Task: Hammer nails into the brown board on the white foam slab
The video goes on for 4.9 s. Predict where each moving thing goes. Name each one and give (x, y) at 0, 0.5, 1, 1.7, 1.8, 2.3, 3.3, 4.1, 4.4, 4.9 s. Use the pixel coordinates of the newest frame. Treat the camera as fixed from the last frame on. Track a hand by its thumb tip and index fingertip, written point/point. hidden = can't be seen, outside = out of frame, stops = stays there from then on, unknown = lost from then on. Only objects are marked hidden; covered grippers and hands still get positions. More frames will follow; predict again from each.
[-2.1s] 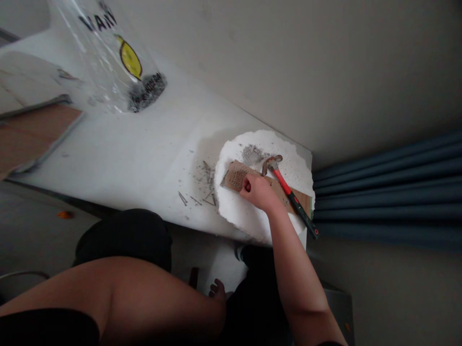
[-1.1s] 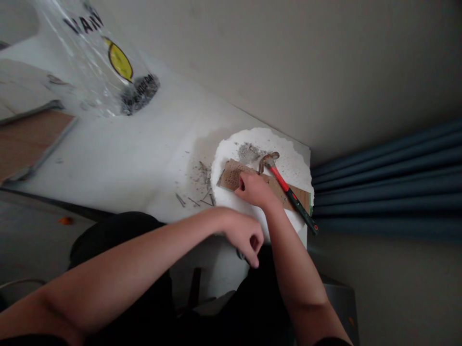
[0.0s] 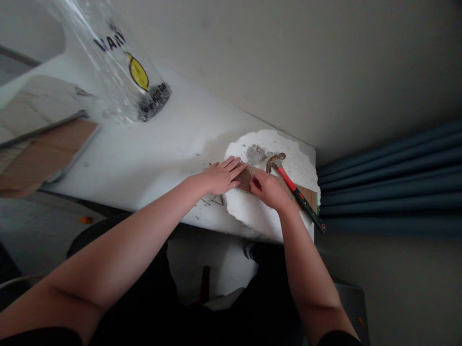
small metal nail: hidden hidden hidden hidden hidden hidden (217, 202) (245, 180) stops
left hand: (239, 182)/(246, 165) (235, 177)/(248, 164) (238, 185)/(249, 167) (240, 189)/(247, 174) (239, 189)/(248, 174) (239, 189)/(248, 174) (241, 189)/(250, 172) (239, 189)/(247, 175) stops
right hand: (252, 183)/(251, 188) (224, 203)/(223, 204) (250, 187)/(249, 188) (248, 187)/(248, 186) (248, 187)/(248, 187) (247, 186)/(246, 185) (223, 214)/(219, 216) (246, 187)/(246, 187) stops

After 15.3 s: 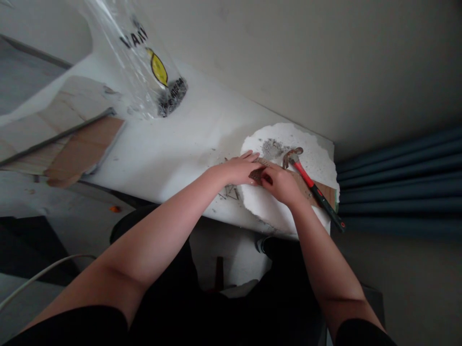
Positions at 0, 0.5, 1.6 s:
right hand: (265, 178)/(263, 180) (259, 181)/(260, 181) (256, 180)/(259, 179)

